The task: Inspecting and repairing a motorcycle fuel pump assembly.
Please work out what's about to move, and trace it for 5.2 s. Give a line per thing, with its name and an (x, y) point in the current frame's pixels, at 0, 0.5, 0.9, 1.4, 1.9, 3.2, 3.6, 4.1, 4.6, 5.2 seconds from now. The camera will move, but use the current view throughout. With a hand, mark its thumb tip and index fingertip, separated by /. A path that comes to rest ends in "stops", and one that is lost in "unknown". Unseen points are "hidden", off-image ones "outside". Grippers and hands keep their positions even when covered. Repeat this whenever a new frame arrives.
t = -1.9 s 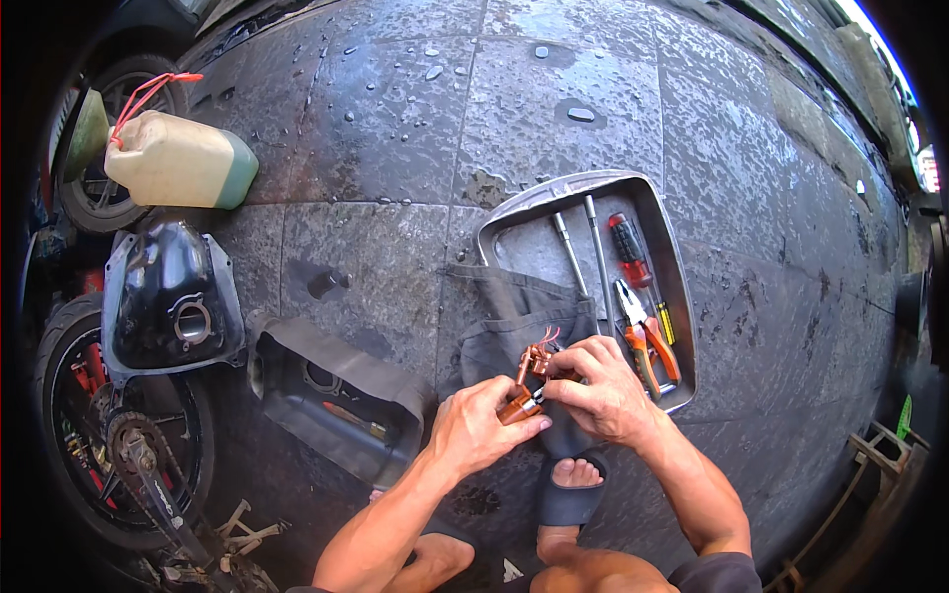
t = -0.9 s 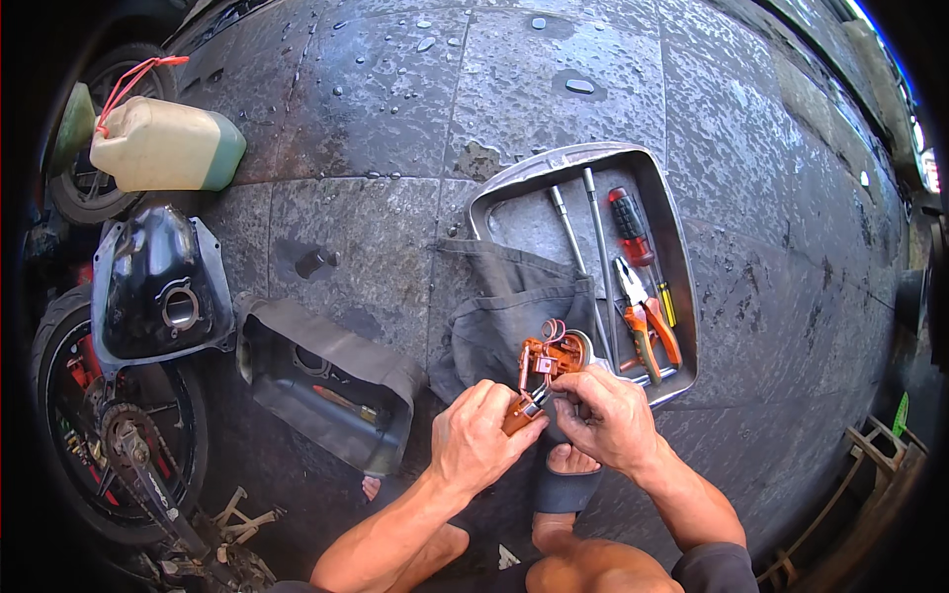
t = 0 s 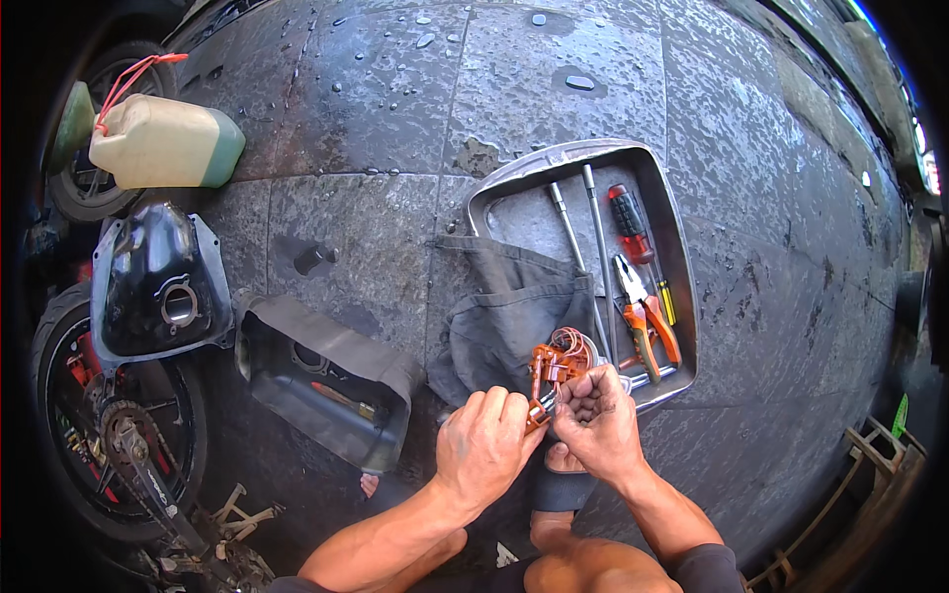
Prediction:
orange fuel pump assembly: (556, 369) (557, 368) (555, 367) (557, 367) (555, 365) (538, 352) stops
silver cylindrical pump motor: (544, 405) (546, 407) (546, 410) (548, 411) (548, 405) (507, 423) stops
left hand: (537, 425)/(518, 416) (538, 429)/(519, 419) (537, 433)/(522, 420) (539, 438)/(524, 420) (548, 427)/(523, 407) (502, 438)/(502, 380) (502, 438)/(502, 382) (509, 436)/(504, 385) (514, 442)/(507, 390) (497, 436)/(512, 399)
right hand: (556, 402)/(575, 391) (557, 404)/(578, 391) (558, 406)/(580, 389) (562, 408)/(584, 388) (563, 398)/(584, 385) (523, 446)/(531, 419) (527, 444)/(537, 420) stops

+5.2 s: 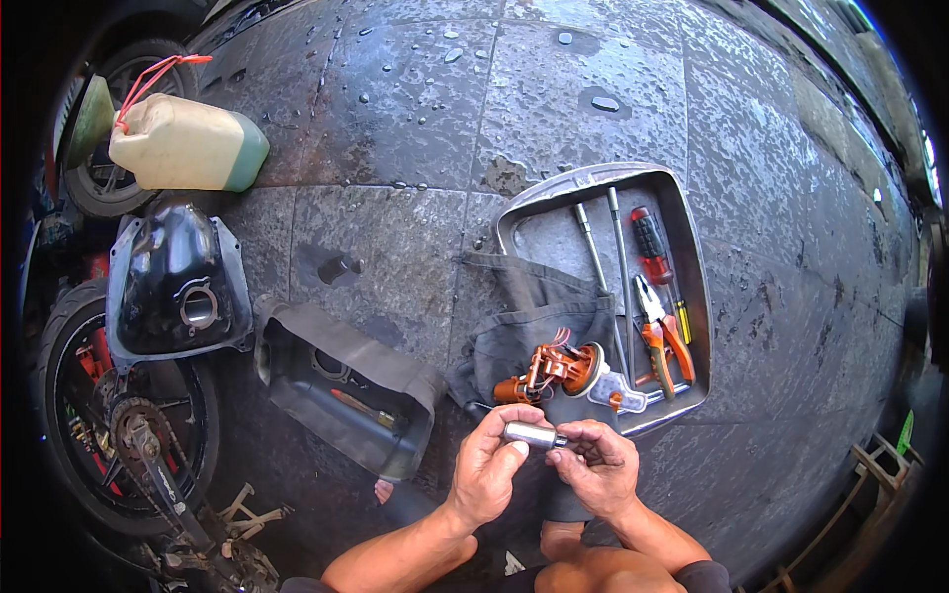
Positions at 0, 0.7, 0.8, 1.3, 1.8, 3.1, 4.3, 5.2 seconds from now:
silver cylindrical pump motor: (532, 434) (533, 441) (533, 441) (534, 445) (534, 449) (532, 453) (543, 459) (532, 574)
left hand: (518, 448)/(533, 413) (529, 453)/(530, 422) (528, 454)/(530, 422) (542, 463)/(537, 425) (545, 468)/(540, 432) (546, 472)/(544, 434) (549, 479)/(557, 429) (547, 566)/(564, 525)
right hand: (551, 454)/(560, 429) (560, 453)/(555, 430) (560, 453)/(555, 430) (560, 454)/(556, 431) (560, 457)/(561, 435) (557, 461)/(555, 440) (555, 470)/(553, 446) (573, 576)/(557, 571)

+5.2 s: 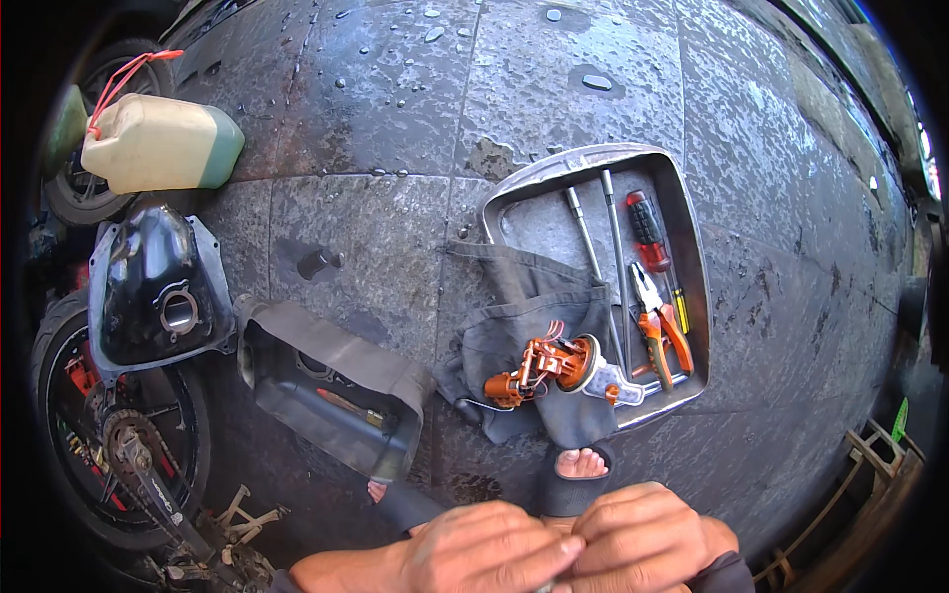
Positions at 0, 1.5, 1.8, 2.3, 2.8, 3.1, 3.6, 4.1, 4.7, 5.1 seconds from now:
orange fuel pump assembly: (553, 363) (581, 368) (583, 371) (587, 378) stops
long metal T-handle socket wrench: (620, 264) (620, 264) (620, 264) (620, 264) (620, 264) (639, 273) stops
left hand: (561, 575)/(581, 536) (527, 398)/(518, 369) (546, 415)/(525, 376) (576, 437)/(564, 408) (577, 439)/(563, 412) (575, 439)/(564, 411) (570, 445)/(558, 417) (571, 446)/(561, 420) stops
right hand: (587, 590)/(572, 586) (697, 353)/(702, 337) (689, 325)/(692, 314) (658, 357)/(668, 328) (660, 355)/(669, 356) (664, 360)/(672, 355) (642, 430)/(631, 397) (599, 462)/(588, 431) stops

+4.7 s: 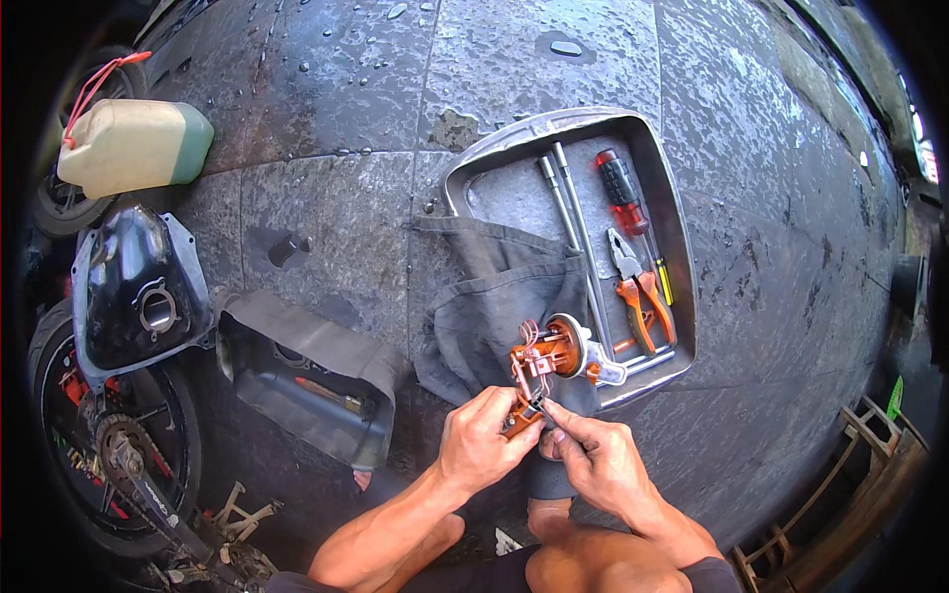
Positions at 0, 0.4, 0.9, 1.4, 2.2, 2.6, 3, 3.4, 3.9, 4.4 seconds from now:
silver cylindrical pump motor: hidden hidden hidden hidden hidden hidden (495, 440) (495, 439) (509, 433) (513, 430)
small thin screwdriver: (546, 418) (545, 420) (546, 420) (583, 404) (590, 397) (587, 403) (583, 407) stops
left hand: (538, 422)/(525, 399) (536, 423)/(523, 403) (537, 422)/(521, 402) (530, 416)/(516, 393) (534, 419)/(524, 394) (513, 425)/(497, 387) (508, 442)/(502, 411) (505, 448)/(491, 415) (521, 440)/(506, 416) (527, 432)/(512, 410)
right hand: (556, 439)/(546, 407) (557, 440)/(544, 410) (556, 441)/(544, 411) (562, 410)/(555, 398) (561, 387)/(555, 386) (554, 391)/(553, 393) (549, 393)/(546, 397) stops

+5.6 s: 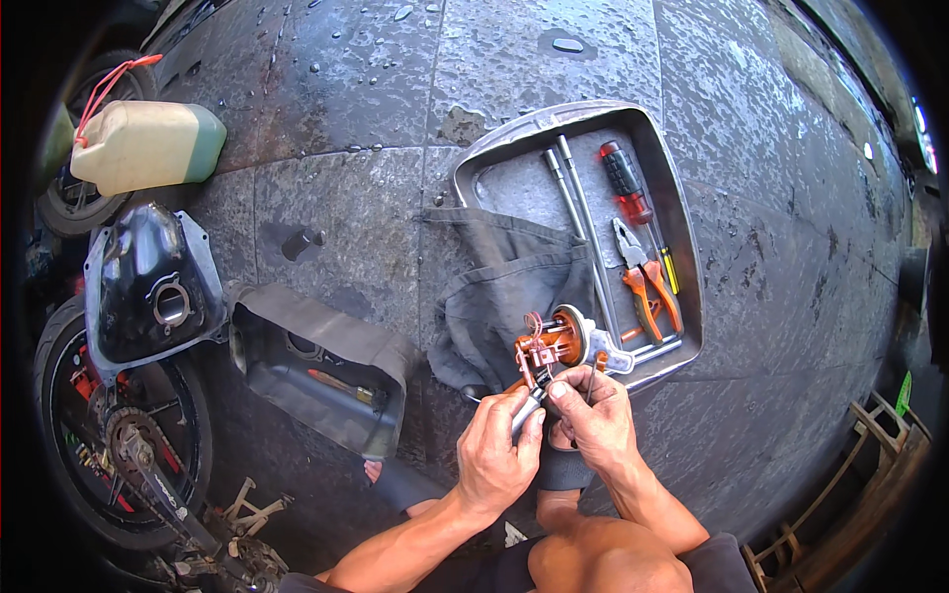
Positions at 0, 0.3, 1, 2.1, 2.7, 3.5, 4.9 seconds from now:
silver cylindrical pump motor: (526, 409) (526, 408) (548, 414) (557, 387) stops
small thin screwdriver: (587, 393) (586, 394) (598, 391) (555, 415) stops
right hand: (554, 385)/(550, 390) (551, 388)/(547, 391) (570, 385)/(572, 393) (570, 434)/(557, 399) (568, 431)/(548, 400) (556, 427)/(544, 399) (563, 416)/(550, 397)

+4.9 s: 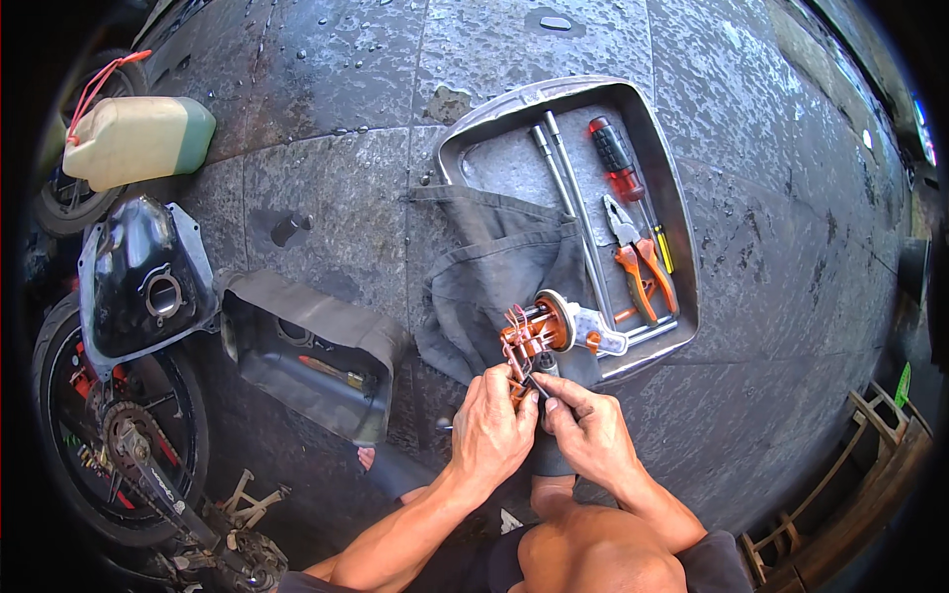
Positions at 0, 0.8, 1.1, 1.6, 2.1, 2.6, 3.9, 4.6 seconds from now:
small thin screwdriver: (544, 393) (560, 367) (555, 366) (562, 365) (553, 364) (562, 370) (596, 372) (579, 389)
left hand: (531, 396)/(514, 373) (531, 396)/(515, 376) (519, 381)/(514, 378) (530, 395)/(516, 378) (531, 406)/(514, 381) (529, 409)/(518, 379) (535, 406)/(520, 379) (529, 389)/(527, 374)
right hand: (556, 399)/(542, 380) (540, 379)/(541, 378) (537, 380)/(539, 377) (541, 377)/(538, 372) (544, 383)/(552, 376) (543, 387)/(547, 379) (566, 379)/(565, 374) (549, 382)/(556, 368)

